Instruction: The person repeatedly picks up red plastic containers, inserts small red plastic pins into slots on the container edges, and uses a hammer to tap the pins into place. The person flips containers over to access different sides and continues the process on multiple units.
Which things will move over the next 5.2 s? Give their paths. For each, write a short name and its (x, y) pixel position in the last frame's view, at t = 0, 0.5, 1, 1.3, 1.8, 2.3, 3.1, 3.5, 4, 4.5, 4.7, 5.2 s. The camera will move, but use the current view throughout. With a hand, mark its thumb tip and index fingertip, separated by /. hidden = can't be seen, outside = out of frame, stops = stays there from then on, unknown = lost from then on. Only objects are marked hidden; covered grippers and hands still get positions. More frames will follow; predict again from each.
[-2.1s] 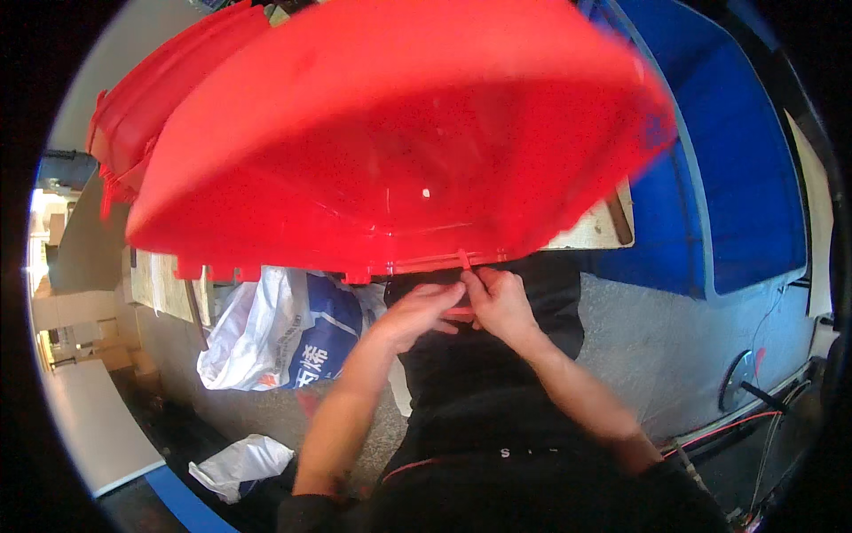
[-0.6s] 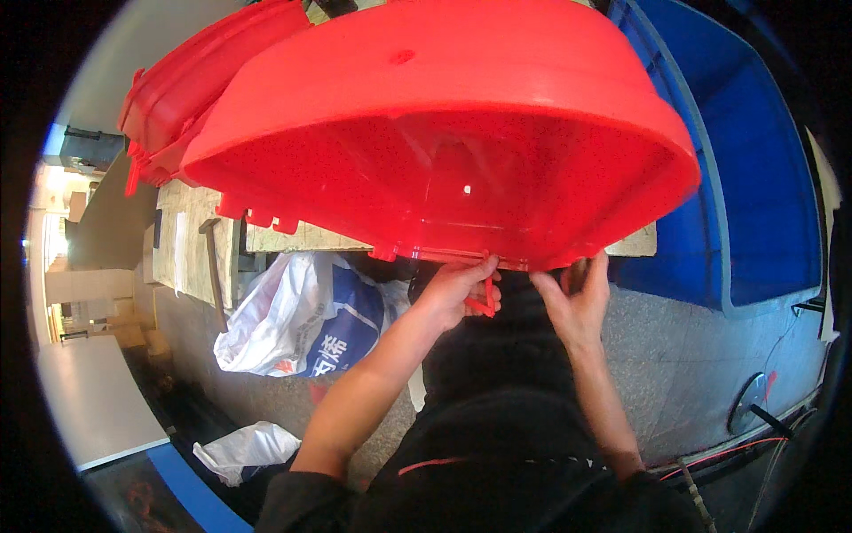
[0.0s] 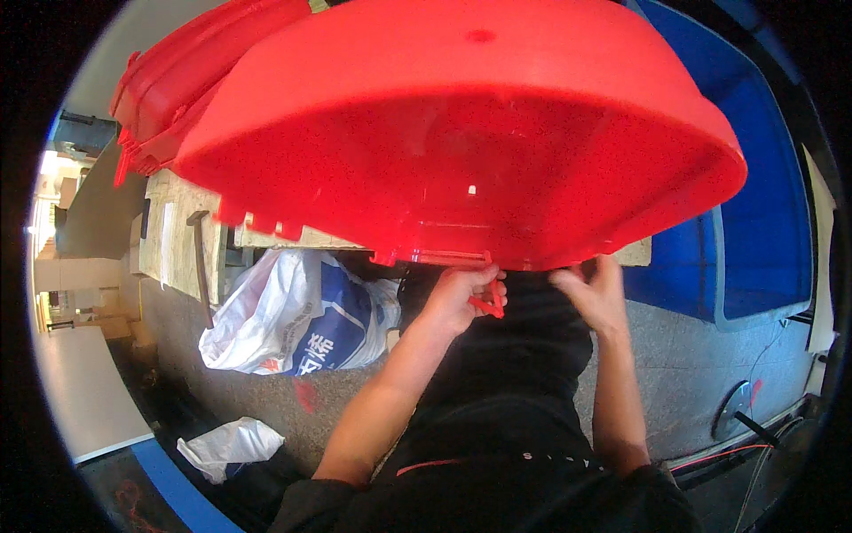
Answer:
red plastic container: (463, 140) (484, 136) (491, 136) (487, 114) (465, 156) (447, 147) (447, 147) (448, 148) (341, 171) (268, 115) (354, 125) (487, 165)
wooden-handled hammer: hidden (538, 289) (532, 275) (675, 273) (612, 154) (612, 154) (612, 154) (612, 154) (612, 154) (612, 154) (612, 154) hidden
V-shaped red plastic pin piece: (493, 302) (498, 300) (502, 300) (489, 303) hidden hidden hidden hidden (198, 187) (78, 128) (245, 101) (511, 436)
V-shaped red plastic pin piece: hidden hidden hidden hidden hidden hidden (545, 272) (636, 255) (536, 311) (566, 271) (577, 255) (545, 287)
yellow-handled knife: hidden hidden hidden hidden hidden hidden (496, 193) (492, 168) (487, 141) (482, 119) (507, 88) hidden
left hand: (492, 263)/(497, 268) (499, 266)/(502, 266) (496, 259)/(504, 264) (472, 251)/(484, 249) (383, 250)/(388, 273) (292, 208)/(301, 212) (534, 236)/(547, 249) (482, 205)/(486, 181) (325, 316)/(323, 304) (242, 235)/(240, 226) (327, 255)/(321, 242) (410, 362)/(432, 329)
right hand: (561, 271)/(582, 235) (530, 317)/(542, 297) (541, 311)/(554, 300) (652, 299)/(648, 291) outside outside (554, 287)/(550, 260) (642, 193)/(630, 203) (532, 282)/(527, 281) (492, 153)/(490, 147) (554, 207)/(550, 217) (509, 260)/(501, 263)

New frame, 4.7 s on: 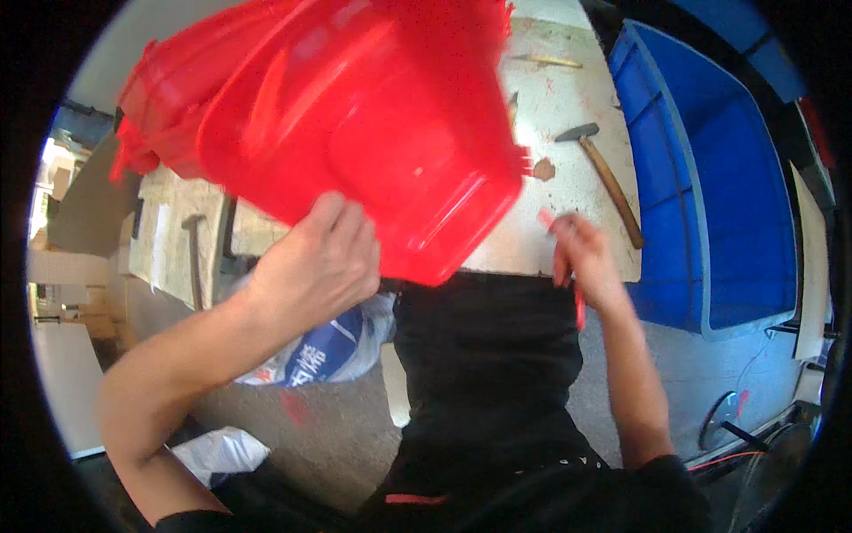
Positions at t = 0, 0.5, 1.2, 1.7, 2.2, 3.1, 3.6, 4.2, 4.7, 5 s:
red plastic container: (366, 140) (488, 185) (549, 168) (559, 167) (539, 162) (501, 179) (498, 177) (511, 226) (554, 167) (571, 161)
wooden-handled hammer: (606, 177) hidden hidden hidden hidden hidden hidden hidden (629, 356) (585, 305)
V-shaped red plastic pin piece: (264, 107) (509, 445) (679, 317) (614, 373) (444, 265) (259, 412) (279, 432) (319, 432) (389, 282) (439, 251)
V-shaped red plastic pin piece: (572, 273) (542, 303) (502, 338) (495, 331) (514, 347) (504, 345) (507, 357) (522, 350) (534, 344) (537, 343)
left hand: (338, 267)/(332, 254) (414, 374)/(436, 342) (445, 272)/(434, 244) (485, 287)/(494, 297) (501, 282)/(510, 289) (503, 281)/(510, 298) (503, 285)/(511, 299) (504, 287)/(504, 283) (522, 274)/(527, 279) (522, 272)/(525, 280)
right hand: (552, 228)/(547, 237) (507, 277)/(499, 280) (511, 294)/(502, 303) (508, 290)/(497, 299) (512, 312)/(520, 312) (588, 268)/(595, 255) (590, 282)/(596, 255) (612, 208)/(631, 197) (613, 368)/(619, 346) (577, 322)/(587, 299)

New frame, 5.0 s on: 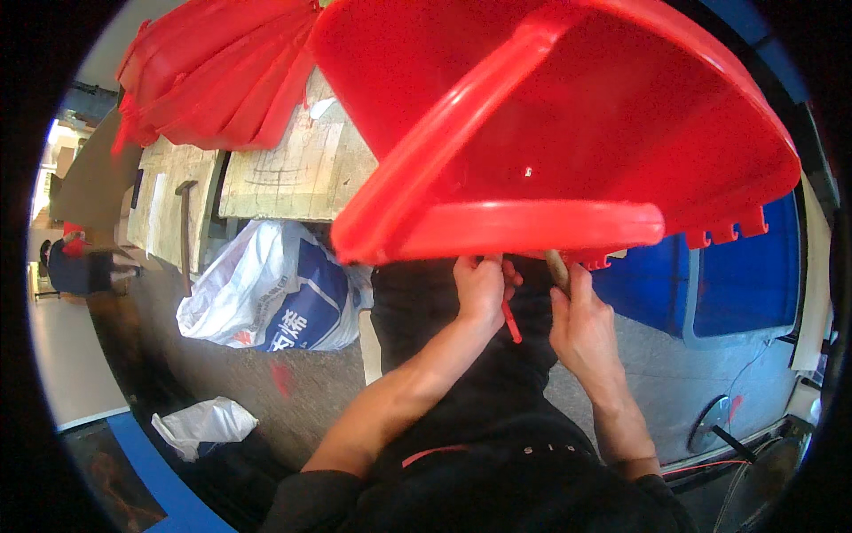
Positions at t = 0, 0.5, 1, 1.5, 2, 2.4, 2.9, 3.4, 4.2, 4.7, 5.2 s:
red plastic container: (552, 127) (558, 129) (542, 117) (452, 136) (432, 136) (429, 133) (438, 127) (443, 125) (412, 157) (406, 176) (410, 176)
wooden-handled hammer: (560, 276) (558, 270) (685, 308) (595, 177) (594, 186) stops
V-shaped red plastic pin piece: (413, 213) (426, 214) (391, 130) (359, 55) (338, 90) (333, 92) (327, 93) (321, 95) (268, 200) (264, 215) (275, 195)
V-shaped red plastic pin piece: (509, 314) (512, 317) (493, 306) hidden hidden hidden hidden hidden hidden hidden hidden
yellow-handled hooked scraper: (539, 32) (539, 32) (539, 32) (539, 32) (539, 32) (539, 32) (539, 32) (530, 34) (552, 221) (543, 178) (526, 164)
left hand: (496, 238)/(500, 247) (501, 240)/(503, 247) (468, 229)/(484, 240) (498, 241)/(523, 251) (338, 251)/(338, 236) (257, 257)/(257, 261) (269, 256)/(271, 262) (363, 243)/(363, 207) (516, 164)/(518, 155) (486, 119)/(481, 101) (493, 129)/(481, 119)
right hand: (550, 293)/(562, 269) (550, 286)/(563, 265) (635, 311)/(648, 283) (602, 199)/(609, 178) (616, 159)/(614, 143) (519, 207)/(508, 182) (568, 84)/(561, 72) (534, 45)/(533, 35) (532, 229)/(539, 215) (543, 186)/(532, 208) (528, 174)/(521, 199)

